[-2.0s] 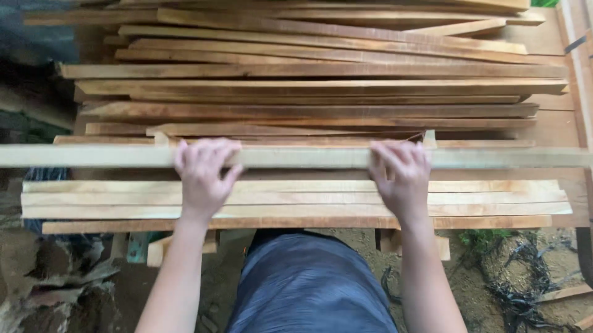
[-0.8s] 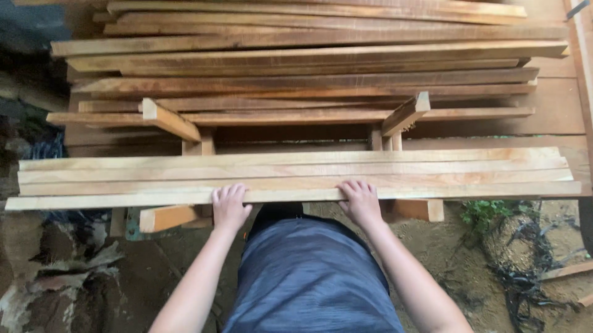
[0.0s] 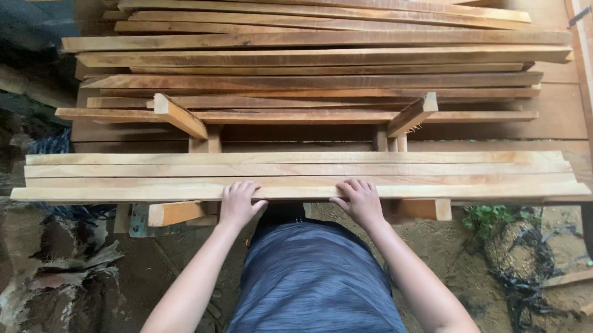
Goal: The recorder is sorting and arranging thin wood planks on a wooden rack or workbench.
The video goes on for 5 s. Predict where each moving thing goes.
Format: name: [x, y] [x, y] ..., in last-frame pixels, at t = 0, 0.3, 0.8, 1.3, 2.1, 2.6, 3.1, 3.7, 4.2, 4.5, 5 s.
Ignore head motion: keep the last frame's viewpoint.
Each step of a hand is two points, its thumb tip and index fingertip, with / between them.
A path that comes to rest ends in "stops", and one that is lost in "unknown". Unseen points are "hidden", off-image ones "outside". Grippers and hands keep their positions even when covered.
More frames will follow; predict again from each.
orange-brown wood plank: [297, 117] [297, 117] [297, 117] [297, 117] [297, 117] [297, 117] [308, 112] [303, 73] [295, 173] [300, 178] [302, 181]
left hand: [263, 202]/[260, 187] [263, 207]/[259, 189] [264, 205]/[262, 189] [288, 205]/[281, 187] [303, 191]/[298, 192] [287, 140]/[282, 126] [269, 124]/[267, 119] [248, 100]/[247, 68] [264, 184]/[263, 166] [265, 187]/[262, 173] [271, 190]/[263, 173]
right hand: [333, 199]/[338, 185] [337, 203]/[337, 188] [335, 202]/[335, 188] [318, 184]/[327, 167] [309, 163]/[321, 151] [338, 137]/[343, 118] [347, 125]/[351, 116] [363, 99]/[364, 75] [341, 184]/[338, 166] [333, 183]/[334, 170] [330, 186]/[335, 173]

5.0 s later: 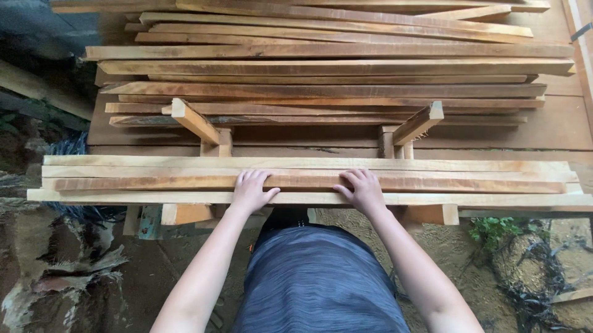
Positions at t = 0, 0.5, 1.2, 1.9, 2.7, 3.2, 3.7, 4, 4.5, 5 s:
orange-brown wood plank: [309, 181] [311, 175] [313, 178] [306, 183] [310, 184] [306, 169] [319, 148] [313, 148] stops
dark brown wood plank: [335, 68] [335, 68] [335, 68] [335, 68] [335, 68] [335, 68] [335, 68] [335, 68] [328, 72] [313, 120]
left hand: [278, 191]/[271, 174] [279, 181]/[272, 168] [285, 192]/[278, 171] [280, 195]/[276, 174] [288, 202]/[280, 179] [288, 180]/[284, 164] [288, 159]/[285, 148] [294, 115]/[291, 102] [277, 91]/[273, 79] [263, 135]/[267, 113]
right hand: [336, 187]/[341, 174] [333, 181]/[338, 169] [330, 186]/[340, 174] [321, 187]/[326, 178] [318, 192]/[329, 180] [324, 180]/[327, 164] [324, 159]/[325, 146] [332, 105]/[336, 93] [355, 88]/[364, 76] [350, 140]/[362, 124]

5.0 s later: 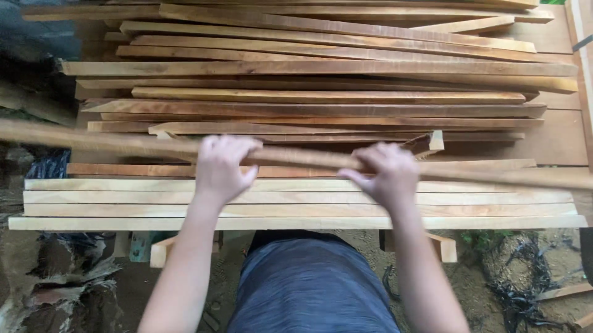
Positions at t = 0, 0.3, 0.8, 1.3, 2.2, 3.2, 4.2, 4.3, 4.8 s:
dark brown wood plank: [306, 157] [301, 201] [312, 216] [314, 213] [319, 212] [310, 210] stops
left hand: [254, 167]/[257, 146] [262, 208]/[265, 189] [273, 220]/[265, 208] [276, 224]/[270, 205] [279, 225]/[272, 204] [278, 222]/[273, 181] [278, 228]/[272, 182] stops
right hand: [344, 173]/[357, 157] [326, 208]/[335, 194] [323, 212]/[328, 206] [318, 219]/[329, 204] [312, 219]/[327, 207] [313, 212]/[316, 201] [308, 217]/[314, 204] [306, 213]/[311, 206] [308, 212]/[312, 201]

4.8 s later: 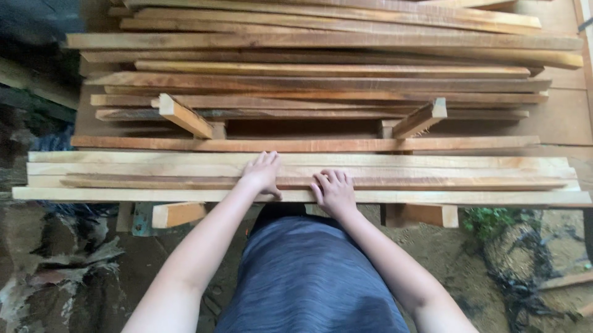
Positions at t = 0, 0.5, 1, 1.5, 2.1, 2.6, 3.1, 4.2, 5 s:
golden tan wood plank: [322, 40] [322, 40] [322, 40] [322, 40] [322, 40] [322, 40] [331, 52] [321, 158] [312, 167]
left hand: [282, 199]/[277, 156] [283, 198]/[278, 155] [284, 197]/[280, 155] [297, 205]/[295, 178] [295, 204]/[294, 178] [309, 158]/[306, 156] [279, 71]/[275, 49] [264, 168]/[267, 150] [280, 174]/[269, 162]
right hand: [312, 186]/[316, 175] [312, 186]/[315, 175] [313, 185]/[316, 178] [309, 189]/[314, 179] [310, 168]/[320, 154] [331, 133]/[336, 122] [364, 68]/[373, 45] [360, 171]/[369, 152] [348, 172]/[355, 164]

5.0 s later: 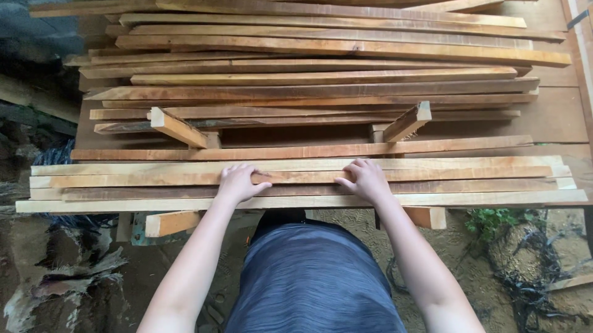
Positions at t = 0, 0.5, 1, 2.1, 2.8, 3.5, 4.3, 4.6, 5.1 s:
orange-brown wood plank: [302, 152] [302, 152] [302, 152] [302, 152] [302, 152] [306, 157] [302, 163] [306, 163] [308, 163]
left hand: [270, 185]/[259, 173] [288, 194]/[279, 170] [285, 194]/[278, 170] [283, 193]/[277, 173] [294, 210]/[280, 169] [292, 210]/[274, 165] [280, 179]/[268, 162] stops
right hand: [337, 180]/[345, 172] [315, 187]/[323, 172] [310, 183]/[316, 169] [309, 185]/[314, 172] [305, 180]/[314, 158] [302, 167]/[316, 157] [306, 167]/[312, 157] [306, 169]/[312, 158] [301, 173]/[308, 161]

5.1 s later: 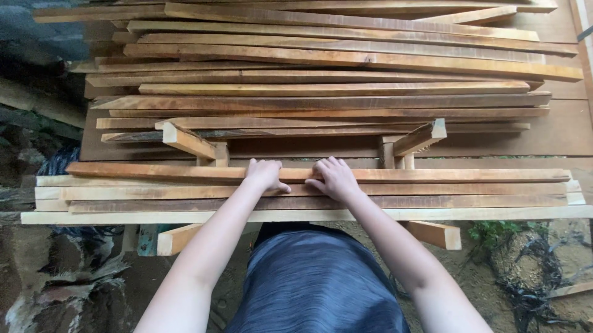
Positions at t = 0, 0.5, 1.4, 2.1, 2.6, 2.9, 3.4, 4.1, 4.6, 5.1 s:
long pale wood plank: [308, 216] [308, 216] [308, 216] [308, 216] [308, 216] [308, 216] [310, 214] [308, 198] stops
orange-brown wood plank: [317, 174] [315, 175] [318, 178] [313, 176] [313, 176] [313, 176] [316, 175] [314, 161] stops
dark brown wood plank: [318, 203] [318, 203] [318, 203] [318, 203] [318, 203] [318, 203] [320, 200] [317, 185] stops
golden tan wood plank: [315, 190] [315, 190] [315, 190] [315, 190] [315, 190] [315, 190] [317, 188] [314, 173] stops
left hand: [289, 192]/[278, 173] [293, 195]/[278, 172] [300, 199]/[282, 174] [287, 225]/[286, 186] [283, 218]/[279, 202] [248, 221]/[253, 236] [242, 198]/[252, 198] [282, 220]/[280, 220] [313, 183]/[300, 157] [317, 197]/[303, 157]
right hand: [309, 183]/[316, 171] [309, 184]/[316, 170] [305, 178]/[333, 181] [311, 216]/[321, 176] [356, 197]/[353, 196] [373, 211]/[364, 227] [376, 195]/[367, 202] [343, 211]/[343, 216] [322, 177]/[341, 154] [322, 175]/[340, 154]

